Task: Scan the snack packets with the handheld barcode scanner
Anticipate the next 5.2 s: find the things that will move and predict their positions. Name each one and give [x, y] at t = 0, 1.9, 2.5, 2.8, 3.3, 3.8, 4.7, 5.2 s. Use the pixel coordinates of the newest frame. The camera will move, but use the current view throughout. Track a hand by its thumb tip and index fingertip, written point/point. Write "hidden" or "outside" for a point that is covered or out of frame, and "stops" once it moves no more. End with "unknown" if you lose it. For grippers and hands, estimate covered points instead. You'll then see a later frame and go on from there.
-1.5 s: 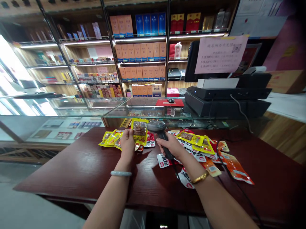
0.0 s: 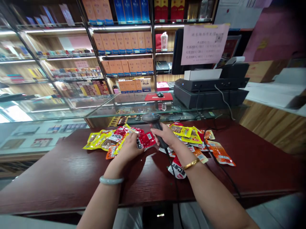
handheld barcode scanner: [158, 129] [146, 131] [197, 139] [199, 139] [172, 134] [147, 128] [148, 131] [150, 131]
yellow snack packet: [180, 130] [180, 130] [178, 128] [177, 128] [153, 124] [136, 121] [128, 124] [114, 135]
left hand: [144, 148]/[140, 138] [122, 132]/[116, 127] [170, 127]/[167, 130] [166, 123]/[165, 127] [145, 126]/[145, 127] [128, 124]/[130, 130] [116, 125]/[119, 132] [120, 126]/[114, 124]
right hand: [150, 130]/[151, 127] [139, 140]/[144, 138] [190, 140]/[191, 140] [192, 142]/[193, 141] [165, 140]/[168, 138] [139, 136]/[146, 136] [142, 139]/[148, 140] [144, 139]/[148, 137]

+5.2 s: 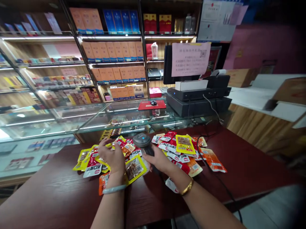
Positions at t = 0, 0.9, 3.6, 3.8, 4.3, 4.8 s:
handheld barcode scanner: [146, 146] [174, 135] [159, 144] [159, 144] [157, 146] [155, 148]
red and white snack packet: hidden hidden hidden [139, 141] [142, 141] [121, 146]
left hand: [114, 143]/[108, 142] [162, 133]/[159, 134] unknown
right hand: [141, 156]/[144, 152] [167, 136]/[170, 137] [154, 149]/[155, 145] [153, 151]/[154, 146] [152, 153]/[152, 149] [149, 155]/[152, 151]

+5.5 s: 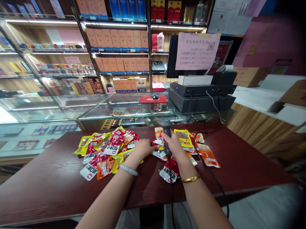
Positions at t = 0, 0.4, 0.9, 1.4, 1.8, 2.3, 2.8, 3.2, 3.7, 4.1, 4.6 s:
handheld barcode scanner: [167, 132] [162, 133] [159, 134] [156, 136] [155, 137] [153, 138] [153, 137] [156, 135] [162, 132] [163, 132] [157, 134]
red and white snack packet: [157, 144] [152, 141] [150, 136] [143, 136] [141, 131] [141, 129] [114, 134] [112, 136] stops
red and white snack packet: hidden hidden hidden hidden hidden hidden hidden hidden [158, 138] [156, 136] [144, 125]
left hand: [157, 145]/[151, 147] [149, 134]/[145, 139] [153, 137]/[145, 132] [137, 128]/[138, 135] [150, 134]/[144, 132] [146, 134]/[142, 136] [116, 133]/[116, 136] [131, 129]/[132, 130] [157, 144]/[155, 145] [156, 141]/[152, 141] [147, 132]/[141, 134]
right hand: [160, 133]/[163, 134] [156, 136]/[159, 135] [153, 138]/[157, 138] [151, 141]/[153, 139] [149, 143]/[152, 141] [147, 145]/[150, 143] [147, 145]/[150, 142] [150, 142]/[152, 139] [157, 136]/[161, 137] [157, 136]/[160, 135] [151, 140]/[153, 138]

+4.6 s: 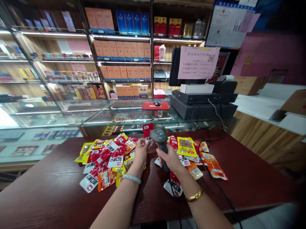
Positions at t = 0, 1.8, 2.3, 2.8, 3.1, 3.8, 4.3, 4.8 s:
handheld barcode scanner: [161, 142] [157, 145] [154, 145] [162, 140] [167, 139] [165, 140] [163, 141] [172, 139]
red and white snack packet: [148, 132] [117, 144] [117, 144] [117, 144] [117, 144] [117, 144] hidden hidden
yellow snack packet: hidden hidden hidden [155, 145] [151, 135] [150, 134] [111, 145] [104, 149]
right hand: [156, 149]/[157, 146] [152, 153]/[155, 150] [149, 156]/[153, 151] [156, 147]/[158, 145] [161, 144]/[162, 143] [159, 144]/[161, 144] [157, 146]/[159, 144] [164, 142]/[168, 142]

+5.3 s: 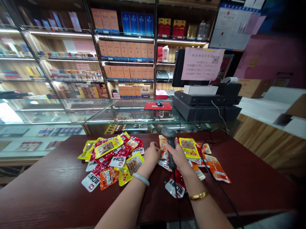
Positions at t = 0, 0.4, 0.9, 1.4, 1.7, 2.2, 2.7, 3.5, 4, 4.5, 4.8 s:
handheld barcode scanner: [170, 140] [170, 140] [161, 145] [159, 146] [159, 146] [171, 141] [169, 139] [160, 144] [158, 147] [169, 141] [188, 156]
orange snack packet: [163, 143] [163, 142] [150, 141] [150, 141] [125, 137] [133, 144] [133, 144] [133, 144] hidden hidden hidden
orange snack packet: hidden hidden hidden hidden hidden [164, 142] [164, 143] [153, 138] [134, 137] [140, 146] [140, 146]
left hand: [161, 151]/[157, 145] [163, 148]/[164, 150] [147, 140]/[149, 144] [145, 139]/[147, 141] [123, 138]/[117, 132] [155, 145]/[154, 143] [161, 144]/[160, 144] [154, 144]/[150, 146] [133, 143]/[125, 140] [163, 155]/[163, 155] [174, 157]/[167, 155]
right hand: [164, 143]/[167, 144] [164, 144]/[166, 143] [156, 151]/[158, 150] [154, 153]/[156, 151] [154, 153]/[156, 150] [165, 142]/[167, 144] [163, 144]/[166, 144] [155, 151]/[157, 150] [152, 154]/[156, 152] [163, 146]/[165, 145] [182, 160]/[183, 160]

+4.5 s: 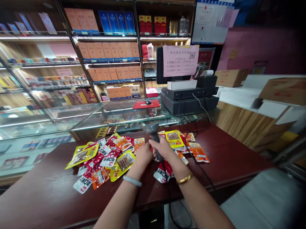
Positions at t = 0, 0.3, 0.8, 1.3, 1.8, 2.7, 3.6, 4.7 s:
handheld barcode scanner: [154, 135] [171, 146] [170, 151] [157, 156] [179, 152] [159, 148] [172, 150] [154, 150]
red and white snack packet: hidden [160, 147] [161, 146] [122, 138] [114, 145] [114, 145] [114, 145] hidden
red and white snack packet: hidden hidden hidden [162, 139] [163, 138] [149, 140] [125, 148] [125, 148]
red and white snack packet: hidden hidden hidden hidden hidden hidden [162, 150] [142, 145]
left hand: [152, 149]/[152, 149] [162, 149]/[155, 148] [159, 145]/[156, 144] [126, 140]/[118, 140] [164, 142]/[155, 142] [153, 148]/[150, 144] [163, 155]/[158, 153] [141, 148]/[139, 151]
right hand: [148, 141]/[151, 139] [165, 150]/[168, 150] [164, 157]/[166, 155] [152, 167]/[154, 161] [172, 158]/[174, 157] [152, 153]/[155, 153] [167, 158]/[169, 156] [147, 158]/[149, 155]

